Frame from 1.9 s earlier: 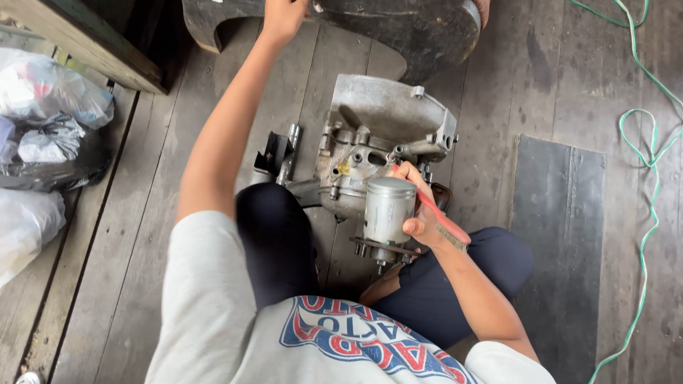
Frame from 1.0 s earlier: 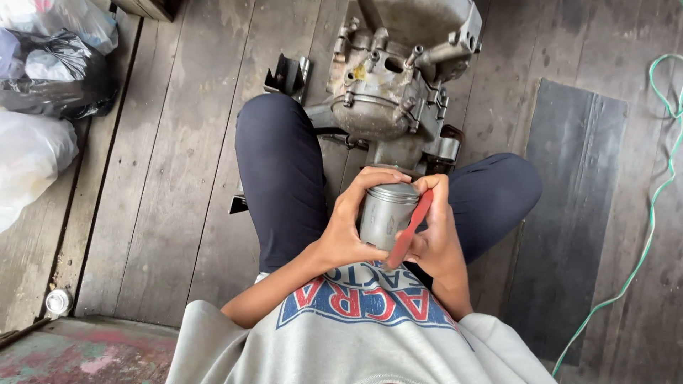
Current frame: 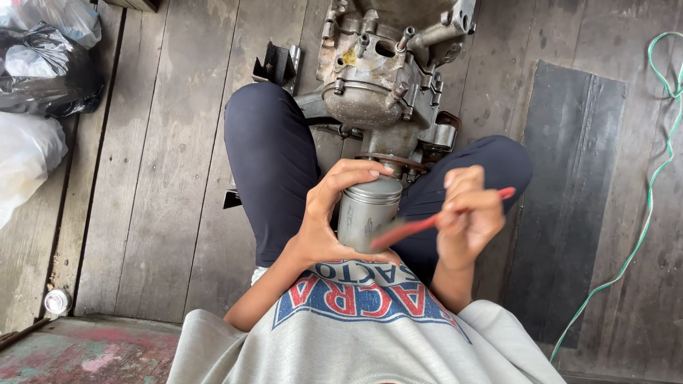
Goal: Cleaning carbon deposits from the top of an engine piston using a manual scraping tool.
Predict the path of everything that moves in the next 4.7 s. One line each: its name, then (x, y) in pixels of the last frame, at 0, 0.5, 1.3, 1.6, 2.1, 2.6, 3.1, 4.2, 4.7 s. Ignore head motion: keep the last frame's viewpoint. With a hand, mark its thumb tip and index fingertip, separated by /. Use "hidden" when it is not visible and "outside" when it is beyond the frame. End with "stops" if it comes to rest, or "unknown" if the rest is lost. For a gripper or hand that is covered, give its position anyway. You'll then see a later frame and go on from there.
gray metal engine piston: (368, 213) (362, 220) (370, 210) (368, 208) (369, 205) (371, 211) (364, 210) (331, 193) (327, 194)
red-handled wire brush: (440, 220) (449, 198) (412, 228) (431, 211) (444, 198) (431, 201) (427, 196) (399, 182) (373, 204)
left hand: (401, 255)/(378, 176) (397, 263)/(375, 181) (397, 260)/(383, 176) (398, 252)/(381, 171) (399, 250)/(382, 168) (400, 256)/(385, 174) (391, 256)/(378, 171) (362, 237)/(340, 157) (359, 237)/(335, 158)
right hand: (443, 212)/(450, 208) (447, 189)/(452, 191) (415, 207)/(429, 213) (431, 193)/(440, 201) (443, 180)/(454, 190) (428, 187)/(437, 194) (435, 183)/(454, 178) (388, 182)/(438, 143) (380, 192)/(426, 137)

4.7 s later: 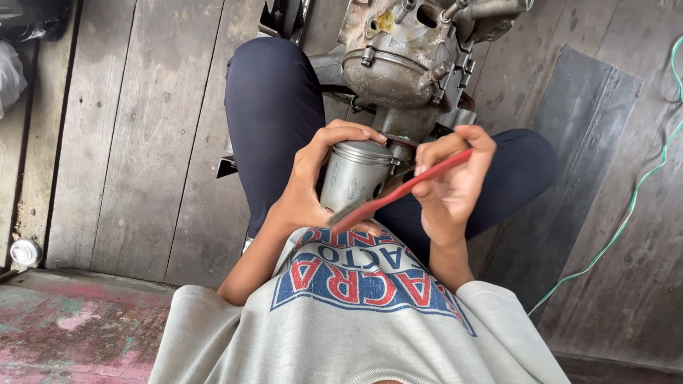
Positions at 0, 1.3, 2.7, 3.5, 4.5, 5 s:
gray metal engine piston: (354, 178) (365, 173) (518, 51) (539, 74) (528, 92) (520, 103)
red-handled wire brush: (401, 192) (422, 177) (538, 111) (525, 111) (520, 112) (575, 85)
left hand: (385, 230)/(369, 137) (391, 221)/(378, 130) (517, 153)/outside (546, 153)/outside (532, 171)/(584, 18) (530, 176)/(583, 37)
right hand: (413, 181)/(472, 122) (442, 163)/(466, 164) (578, 111)/(579, 94) (569, 104)/(564, 90) (555, 109)/(552, 93) (601, 95)/(592, 79)

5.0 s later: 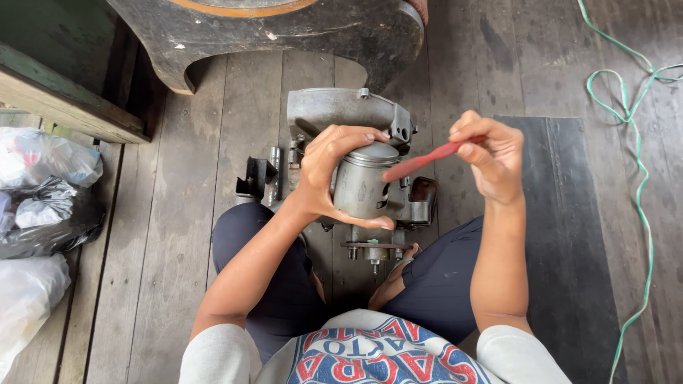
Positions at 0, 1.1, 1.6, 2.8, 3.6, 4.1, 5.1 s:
gray metal engine piston: (364, 181) (367, 180) (372, 171) (376, 179) (366, 173) (371, 166) (366, 169)
red-handled wire brush: (438, 154) (434, 158) (429, 163) (444, 151) (417, 171) (426, 162) (431, 172)
left hand: (399, 220)/(373, 141) (401, 214)/(378, 140) (407, 204)/(377, 131) (407, 214)/(382, 141) (400, 206)/(373, 136) (408, 193)/(378, 129) (407, 185)/(353, 155)
right hand: (454, 154)/(448, 146) (448, 146)/(436, 146) (446, 144)/(439, 143) (455, 142)/(447, 140) (429, 153)/(420, 153) (440, 149)/(429, 145) (443, 158)/(445, 151)

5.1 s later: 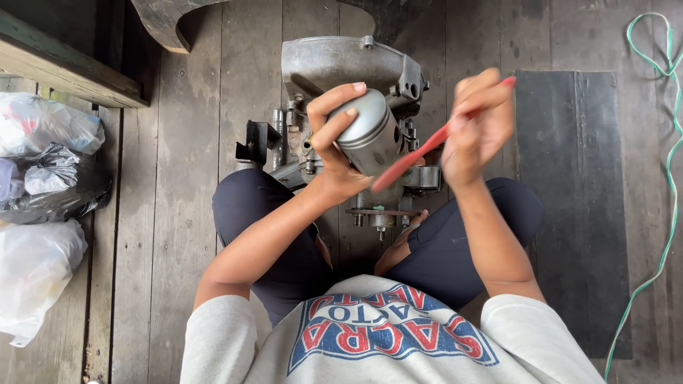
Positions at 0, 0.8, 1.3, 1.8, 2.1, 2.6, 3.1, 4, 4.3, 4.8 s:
red-handled wire brush: (442, 134) (425, 138) (452, 116) (427, 138) (439, 124) (433, 140) (453, 125) (436, 143) (424, 155) (462, 123)
left hand: (415, 149)/(351, 117) (420, 167)/(349, 110) (422, 161)/(350, 112) (418, 157)/(348, 104) (422, 162)/(354, 109) (416, 158)/(361, 112) (421, 161)/(353, 112) (414, 146)/(356, 113) (408, 160)/(359, 119) (414, 163)/(361, 120)
right hand: (456, 117)/(459, 110) (442, 115)/(441, 106) (463, 102)/(465, 94) (439, 121)/(444, 107) (447, 111)/(451, 97) (442, 123)/(447, 108) (460, 113)/(467, 100) (447, 126)/(456, 114) (439, 137)/(444, 120) (474, 107)/(477, 100)

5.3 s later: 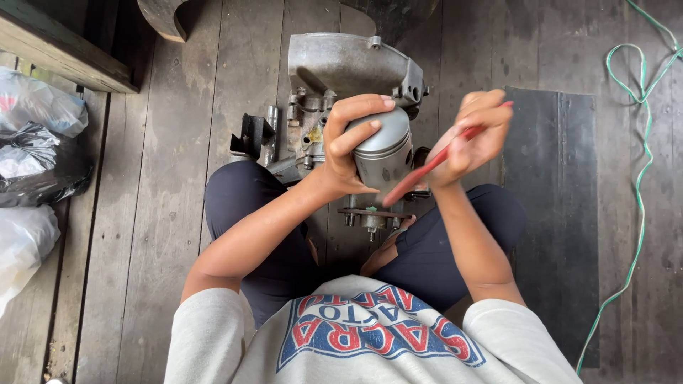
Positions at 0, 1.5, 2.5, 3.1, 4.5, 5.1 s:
gray metal engine piston: (382, 147) (381, 148) (387, 156) (391, 162) (389, 164) (385, 160)
red-handled wire brush: (446, 154) (428, 169) (432, 167) (457, 151) (463, 134) (455, 155)
left hand: (421, 179)/(380, 129) (422, 181)/(376, 124) (425, 193)/(387, 133) (429, 197)/(393, 141) (426, 199)/(396, 128) (423, 193)/(388, 122)
right hand: (461, 133)/(464, 123) (444, 147)/(456, 133) (452, 145)/(458, 132) (479, 130)/(483, 125) (481, 115)/(484, 125) (474, 125)/(480, 138)

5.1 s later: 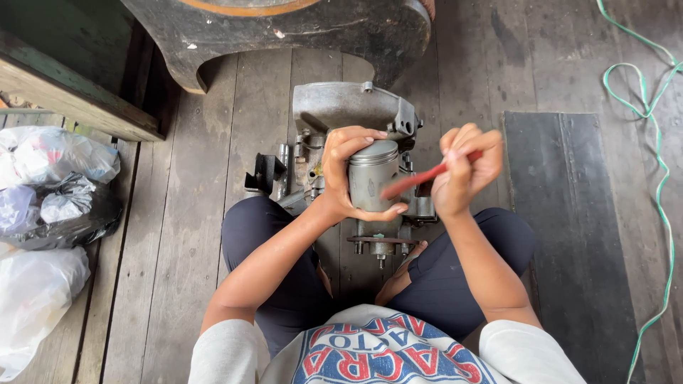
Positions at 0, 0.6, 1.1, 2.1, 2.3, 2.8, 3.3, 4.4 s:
gray metal engine piston: (374, 177) (373, 178) (376, 176) (375, 180) (373, 179) (374, 177) (374, 174) (381, 198)
red-handled wire brush: (440, 170) (421, 186) (436, 156) (427, 174) (420, 173) (407, 184) (435, 158) (435, 191)
left hand: (411, 204)/(372, 144) (412, 201)/(375, 143) (409, 207)/(377, 143) (404, 215)/(377, 147) (405, 214)/(376, 146) (407, 207)/(375, 143) (407, 201)/(375, 139) (403, 242)/(386, 167)
right hand: (452, 142)/(462, 153) (432, 154)/(441, 163) (442, 137)/(449, 142) (419, 170)/(433, 147) (415, 168)/(427, 150) (402, 174)/(414, 165) (431, 149)/(442, 149) (435, 180)/(442, 183)

